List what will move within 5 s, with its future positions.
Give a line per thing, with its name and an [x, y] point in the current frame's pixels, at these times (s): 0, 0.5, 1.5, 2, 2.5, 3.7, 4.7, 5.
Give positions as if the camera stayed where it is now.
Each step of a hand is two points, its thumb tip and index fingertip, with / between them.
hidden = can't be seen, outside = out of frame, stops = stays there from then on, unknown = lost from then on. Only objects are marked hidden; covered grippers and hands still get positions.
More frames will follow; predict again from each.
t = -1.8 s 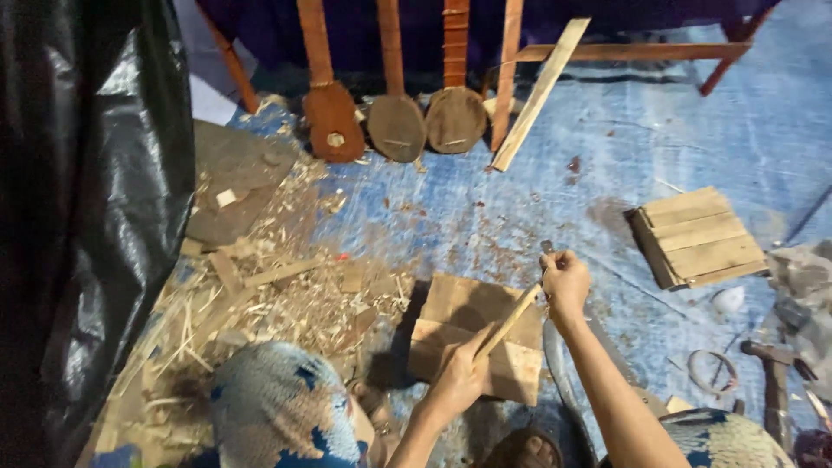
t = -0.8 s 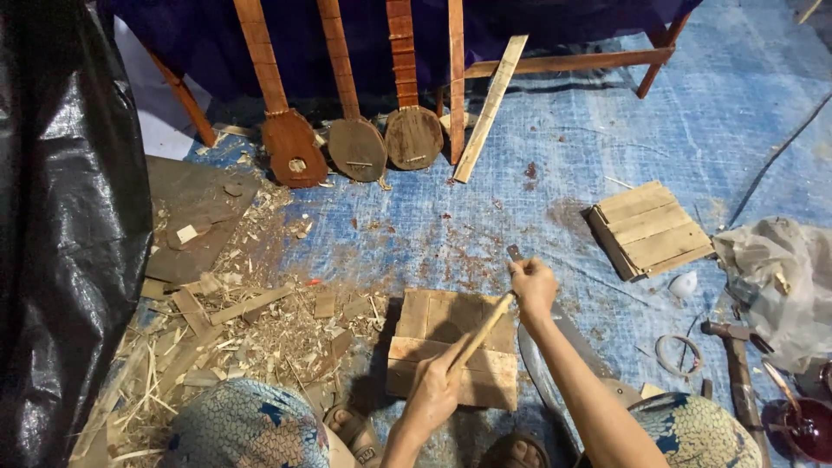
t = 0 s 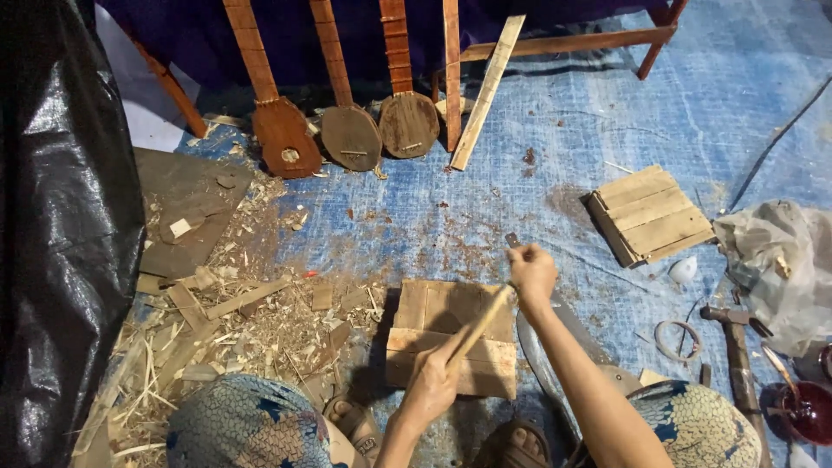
round wooden soundboard with braces: [478, 328] [472, 322] [487, 308] [489, 312] [481, 311] [476, 307] stops
small piece of sandpaper: [512, 282] [500, 274] [516, 268] [524, 265] [513, 265] hidden hidden hidden
left hand: [463, 357]/[473, 324] [459, 352]/[464, 317] [464, 340]/[477, 309] [466, 348]/[478, 317] [461, 352]/[474, 318] [458, 349]/[463, 307] [461, 346]/[466, 325] [461, 344]/[465, 322]
right hand: [511, 251]/[512, 257] [504, 249]/[507, 255] [510, 237]/[512, 241] [517, 241]/[519, 240] [511, 244]/[512, 244] [514, 262]/[492, 247] [512, 272]/[496, 250] [508, 266]/[497, 248]

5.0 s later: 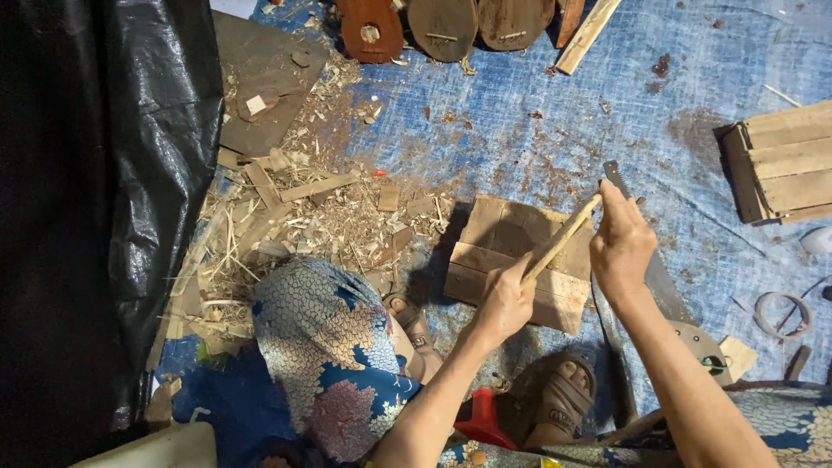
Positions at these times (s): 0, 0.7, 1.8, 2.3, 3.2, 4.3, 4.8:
round wooden soundboard with braces: [560, 241] [555, 245] [554, 247] [552, 249] [557, 241] [555, 253] [543, 252]
left hand: [534, 279]/[543, 257] [529, 278]/[544, 262] [531, 280]/[547, 258] [530, 280]/[547, 258] [529, 275]/[545, 249] [538, 276]/[560, 243] [531, 273]/[548, 238]
right hand: [611, 204]/[603, 182] [602, 208]/[589, 184] [601, 210]/[586, 185] [598, 214]/[580, 192] [617, 206]/[603, 179] [601, 208]/[581, 195] [587, 215]/[563, 203]

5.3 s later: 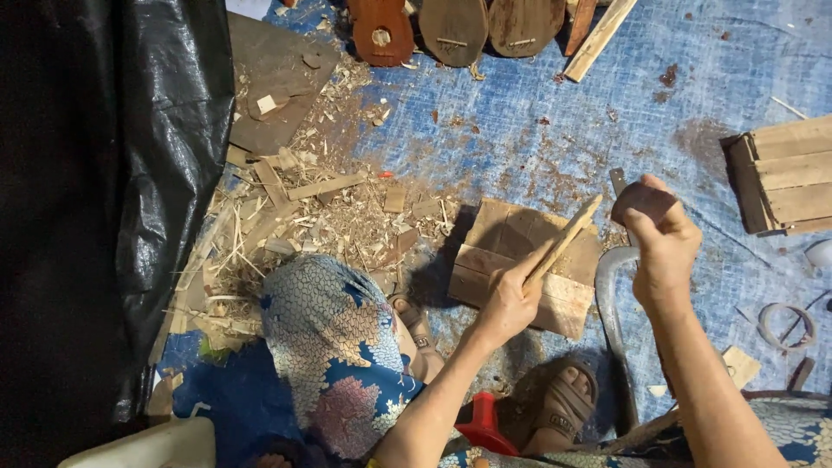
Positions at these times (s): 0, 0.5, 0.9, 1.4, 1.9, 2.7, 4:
small piece of sandpaper: [640, 205] [640, 209] [612, 209] [601, 209] stops
left hand: [537, 281]/[549, 238] [540, 282]/[551, 242] [545, 286]/[560, 242] [545, 282]/[566, 246] [543, 288]/[560, 243] [543, 288]/[560, 242] [544, 284]/[553, 246]
right hand: [631, 216]/[637, 194] [635, 221]/[649, 216] [621, 206]/[631, 209] [605, 197]/[614, 200] [608, 205]/[617, 210] [606, 204]/[615, 213] [600, 204]/[608, 207]

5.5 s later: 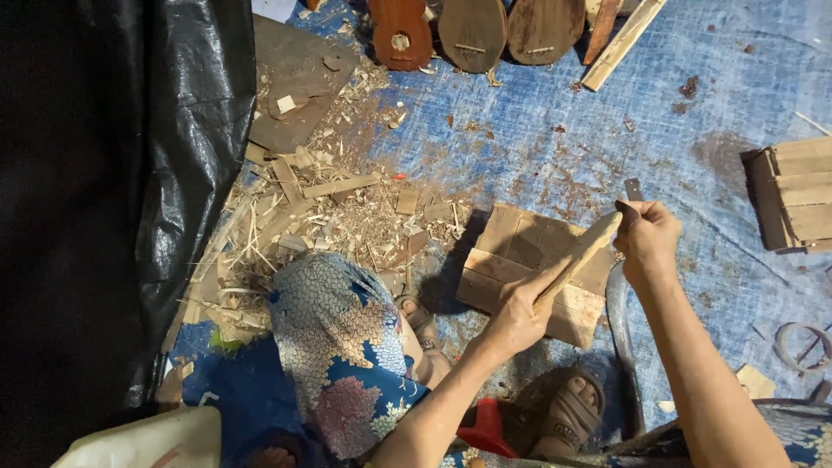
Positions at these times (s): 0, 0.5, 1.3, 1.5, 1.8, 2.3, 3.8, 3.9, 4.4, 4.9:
small piece of sandpaper: [627, 213] [643, 218] [620, 224] [631, 221] [630, 216] [617, 209] [605, 218] [610, 214] [607, 217] [618, 212]
right hand: [624, 201]/[629, 213] [651, 201]/[652, 210] [621, 215]/[641, 221] [632, 211]/[646, 218] [631, 205]/[643, 210] [621, 198]/[629, 210] [610, 203]/[611, 217] [617, 198]/[618, 210] [617, 201]/[619, 215] [624, 199]/[630, 216]

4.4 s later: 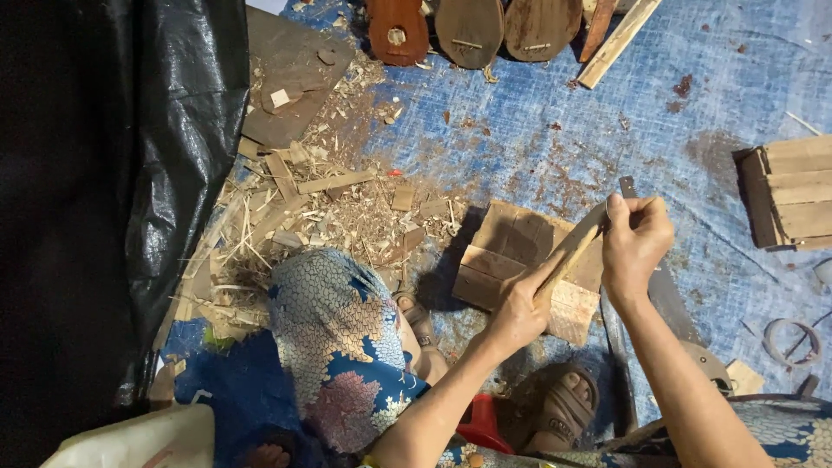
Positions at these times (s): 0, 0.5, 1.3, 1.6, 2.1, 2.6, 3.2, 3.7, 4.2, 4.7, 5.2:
small piece of sandpaper: [608, 212] [619, 207] [598, 208] [602, 207] [632, 210] [619, 213] [593, 224] [592, 227] [596, 225] [605, 219] [617, 208]
left hand: [549, 284]/[568, 250] [555, 291]/[568, 253] [550, 280]/[568, 246] [548, 281]/[566, 250] [543, 284]/[554, 239] [544, 260]/[584, 225] [557, 277]/[577, 231] [557, 273]/[576, 243] [553, 282]/[573, 241] stops
right hand: [618, 196]/[620, 210] [625, 194]/[632, 211] [610, 194]/[611, 208] [615, 192]/[619, 205] [642, 186]/[628, 206] [629, 190]/[617, 217] [606, 197]/[600, 224] [599, 199]/[598, 199] [608, 198]/[611, 186] [610, 196]/[619, 182] [623, 196]/[628, 183]

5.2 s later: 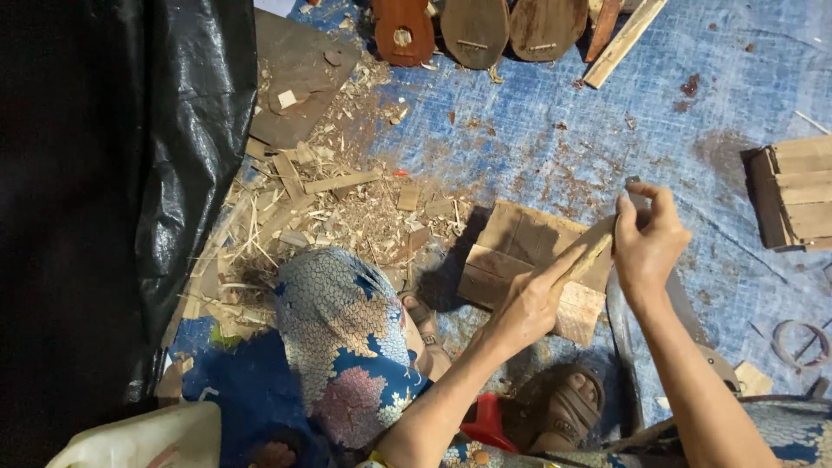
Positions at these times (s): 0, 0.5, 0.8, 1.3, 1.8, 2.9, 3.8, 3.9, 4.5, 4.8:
round wooden soundboard with braces: [580, 256] [569, 262] [566, 263] [582, 256] [583, 258] [575, 266] [619, 298] [603, 271] [574, 279] [573, 279]
small piece of sandpaper: [620, 212] [596, 238] [592, 238] [622, 215] [624, 216] [776, 263] [751, 275] [757, 260] [604, 237] [604, 230]
left hand: [559, 287]/[580, 244] [556, 283]/[574, 244] [555, 281]/[573, 243] [555, 292]/[578, 250] [558, 293]/[580, 253] [523, 265]/[529, 250] [581, 309]/[593, 272] [577, 301]/[590, 258] [561, 297]/[585, 263] [563, 295]/[586, 263]
right hand: [626, 200]/[632, 187] [612, 198]/[623, 179] [605, 196]/[620, 179] [629, 189]/[633, 186] [625, 195]/[626, 194] [790, 240]/[791, 245] [765, 257]/[761, 259] [761, 240]/[764, 243] [598, 224]/[610, 229] [596, 221]/[605, 228]

